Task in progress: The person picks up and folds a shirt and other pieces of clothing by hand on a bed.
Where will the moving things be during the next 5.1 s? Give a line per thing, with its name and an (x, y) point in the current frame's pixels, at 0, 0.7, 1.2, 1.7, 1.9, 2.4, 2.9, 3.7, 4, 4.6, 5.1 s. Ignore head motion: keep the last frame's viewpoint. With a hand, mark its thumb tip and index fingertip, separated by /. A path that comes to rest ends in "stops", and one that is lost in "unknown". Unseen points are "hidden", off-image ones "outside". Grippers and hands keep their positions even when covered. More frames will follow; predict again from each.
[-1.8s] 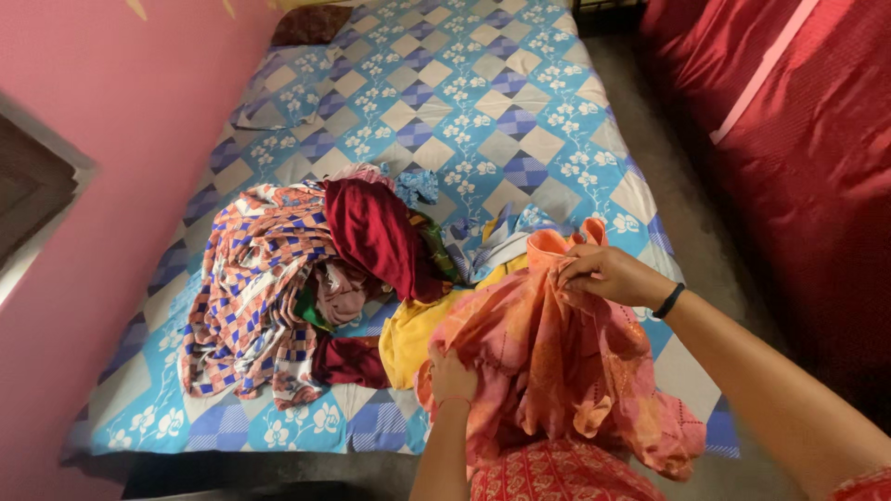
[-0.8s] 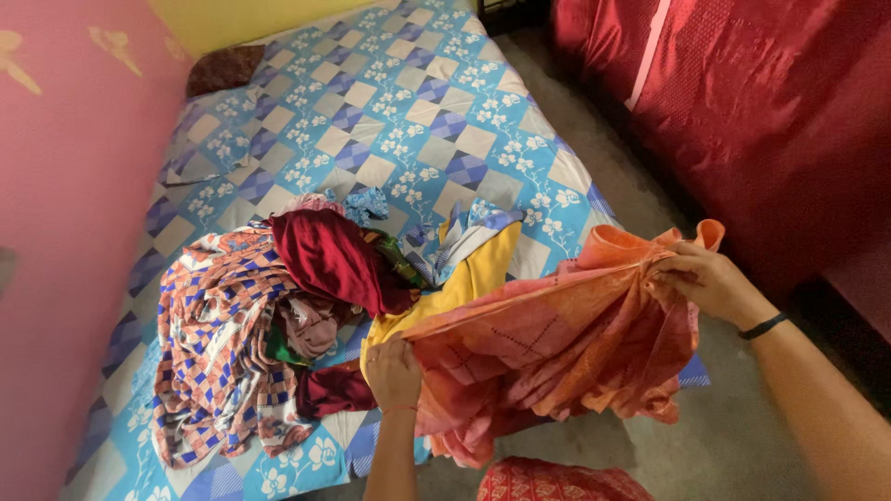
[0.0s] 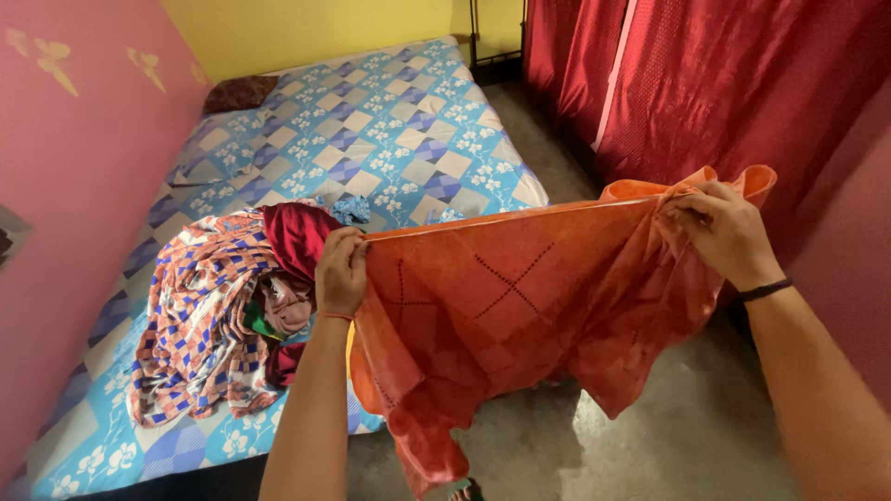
orange and pink checked cloth: (536, 299) (495, 294) (487, 312) (480, 324) (467, 336) (459, 345) (462, 346) (470, 308) (489, 307) stops
left hand: (364, 242)/(361, 243) (345, 227)/(335, 234) (358, 249)/(356, 241) (377, 264)/(378, 269) (426, 274)/(428, 276) (445, 301)/(451, 302) (388, 329)/(389, 324) (376, 365)/(366, 360) (446, 352)/(430, 324) (405, 322)/(401, 313) (460, 340)/(458, 330)
right hand: (675, 214)/(672, 205) (617, 198)/(614, 188) (595, 221)/(592, 214) (554, 251)/(551, 244) (484, 298)/(478, 286) (450, 318)/(446, 308) (463, 306)/(455, 299) (507, 221)/(499, 215) (504, 224)/(495, 217) (514, 218)/(509, 211) (489, 222)/(482, 213)

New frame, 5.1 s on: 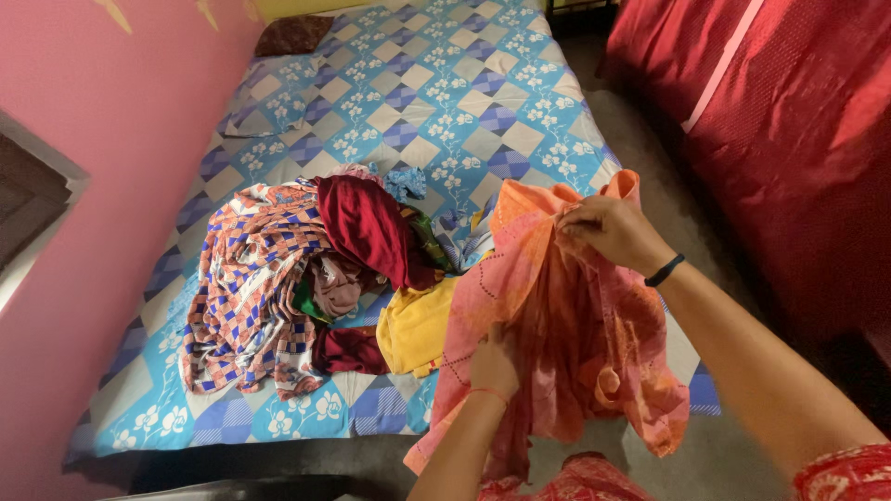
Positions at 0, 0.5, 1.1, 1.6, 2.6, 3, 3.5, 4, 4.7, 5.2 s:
orange and pink checked cloth: (560, 317) (559, 328) (571, 334) (567, 338) (548, 359) (554, 381) (562, 370) (618, 353) (819, 450) outside
left hand: (516, 349)/(513, 337) (493, 354)/(490, 344) (423, 326)/(431, 309) (415, 322)/(415, 317) (476, 322)/(479, 322) (525, 345)/(533, 341) (519, 351)/(514, 324) (520, 327)/(521, 304) (712, 437)/(750, 432) (801, 497)/(817, 467)
right hand: (572, 233)/(564, 222) (589, 249)/(580, 238) (671, 233)/(667, 226) (670, 228)/(666, 220) (580, 345)/(575, 332) (543, 371)/(534, 355) (562, 334)/(557, 326) (712, 320)/(707, 308) outside outside

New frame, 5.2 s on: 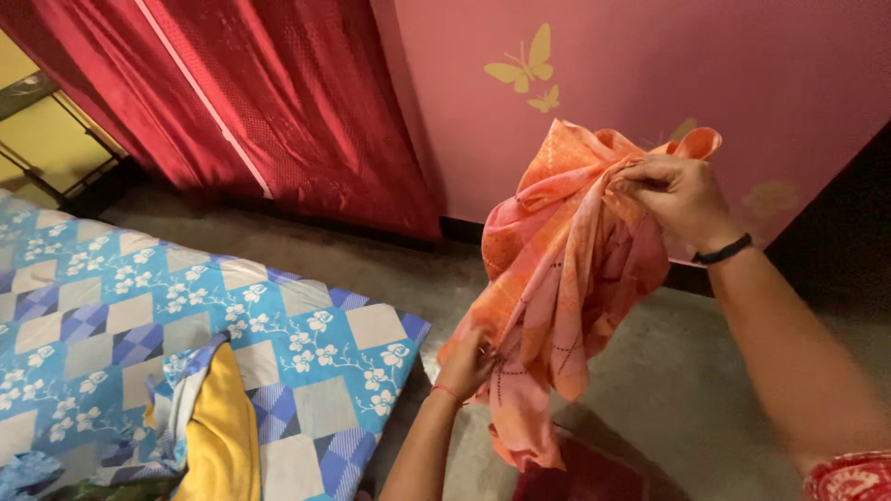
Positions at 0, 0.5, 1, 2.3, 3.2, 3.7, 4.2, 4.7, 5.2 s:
orange and pink checked cloth: (568, 267) (641, 270) (639, 282) (566, 277) (568, 315) (581, 259) (576, 268) (584, 284) (572, 283)
left hand: (497, 358)/(485, 335) (509, 348)/(501, 338) (513, 306)/(506, 284) (522, 301)/(492, 306) (410, 351)/(413, 343) (538, 396)/(535, 390) (534, 374)/(532, 354) (534, 368)/(529, 351) (497, 354)/(491, 338)
right hand: (622, 188)/(617, 177) (632, 177)/(634, 164) (684, 186)/(676, 172) (569, 183)/(567, 172) (589, 176)/(586, 166) (598, 168)/(599, 161) (592, 159)/(593, 147) (580, 169)/(579, 158) (577, 185)/(574, 176)

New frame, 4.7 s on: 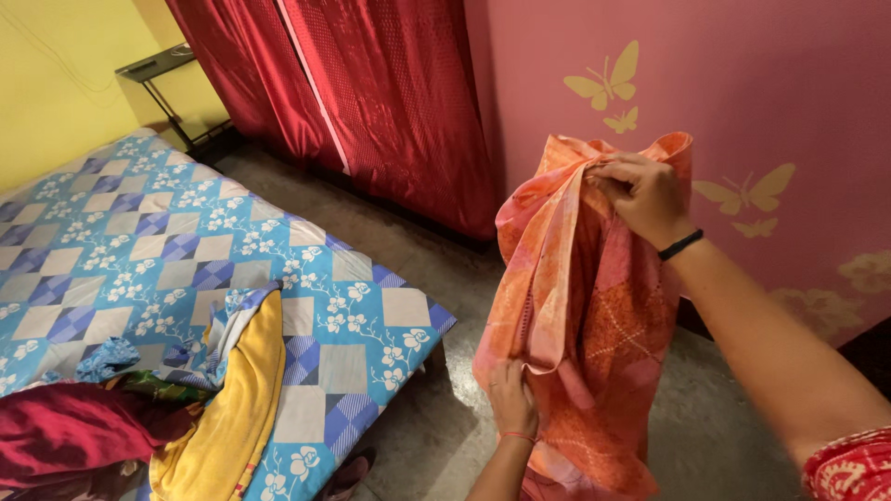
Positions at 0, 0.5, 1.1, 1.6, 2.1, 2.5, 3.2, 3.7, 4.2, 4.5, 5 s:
orange and pink checked cloth: (582, 299) (573, 297) (571, 293) (577, 306) (575, 304) (558, 311) (493, 323) (426, 362) (287, 326) (286, 361) (308, 330)
left hand: (520, 375)/(520, 357) (491, 354)/(489, 337) (500, 350)/(502, 331) (523, 351)/(525, 334) (527, 350)/(516, 314) (445, 335)/(448, 330) (270, 287)/(275, 277) (202, 430)/(198, 423) (33, 457)/(47, 434) (66, 455)/(69, 462) (229, 388)/(225, 410)
right hand: (593, 180)/(595, 170) (587, 195)/(586, 186) (583, 198)/(581, 189) (583, 197)/(579, 187) (574, 206)/(572, 197) (576, 208)/(569, 199) (574, 191)/(575, 183) (443, 222)/(437, 214) (258, 172)/(252, 168) (295, 231)/(292, 227) (313, 316)/(304, 312)

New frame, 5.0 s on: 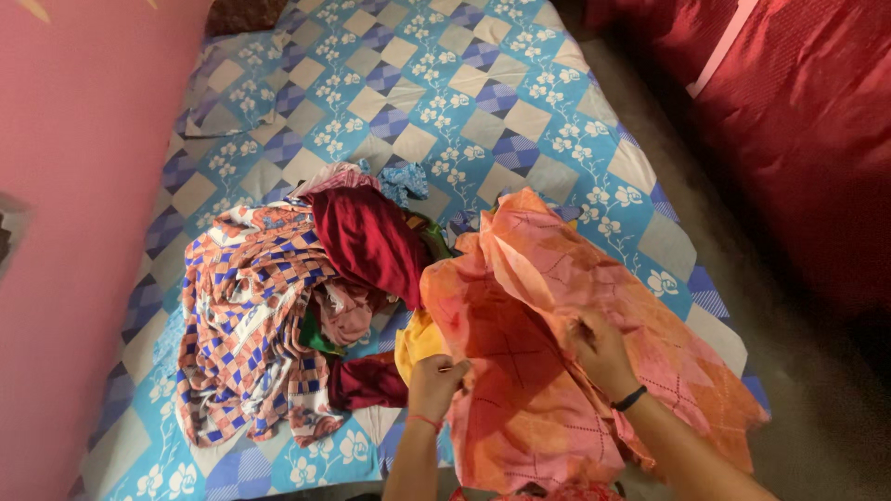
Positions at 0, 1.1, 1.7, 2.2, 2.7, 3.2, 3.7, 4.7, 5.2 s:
left hand: (466, 362)/(457, 380) (538, 386)/(538, 374) (539, 380)/(538, 371) (535, 358)/(534, 346) (540, 354)/(541, 344) (542, 355)/(532, 345) (546, 358)/(541, 351) (534, 363)/(515, 342) (519, 368)/(503, 355)
right hand: (574, 332)/(566, 321) (553, 385)/(544, 374) (548, 371)/(551, 367) (552, 354)/(554, 346) (563, 349)/(561, 343) (562, 357)/(563, 342) (564, 361)/(566, 341) (540, 369)/(546, 346) (542, 360)/(540, 351)

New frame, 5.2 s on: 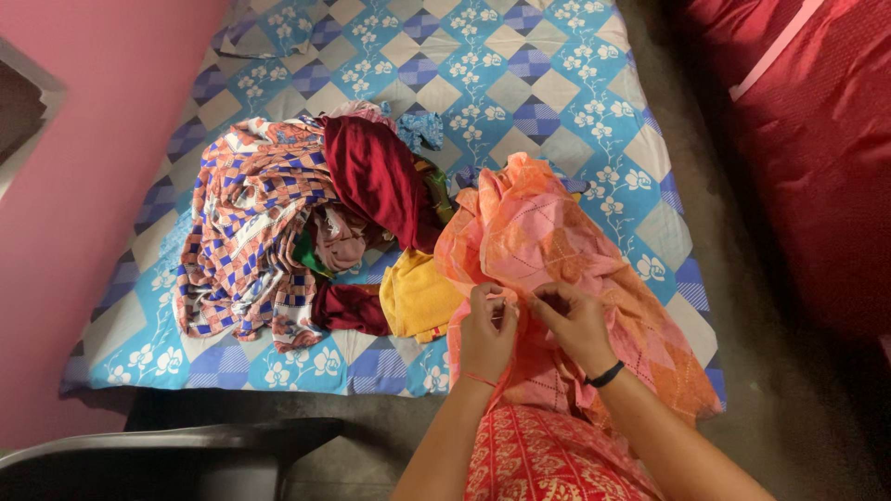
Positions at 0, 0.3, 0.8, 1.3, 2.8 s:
orange and pink checked cloth: (557, 285) (559, 287) (559, 287) (560, 292) (561, 316)
left hand: (511, 304)/(499, 290) (515, 305)/(508, 288) (509, 317)/(505, 274) (525, 325)/(518, 302) (491, 331)/(488, 322)
right hand: (535, 304)/(535, 297) (528, 308)/(527, 299) (524, 313)/(526, 296) (537, 282)/(532, 274) (541, 232)/(527, 227)

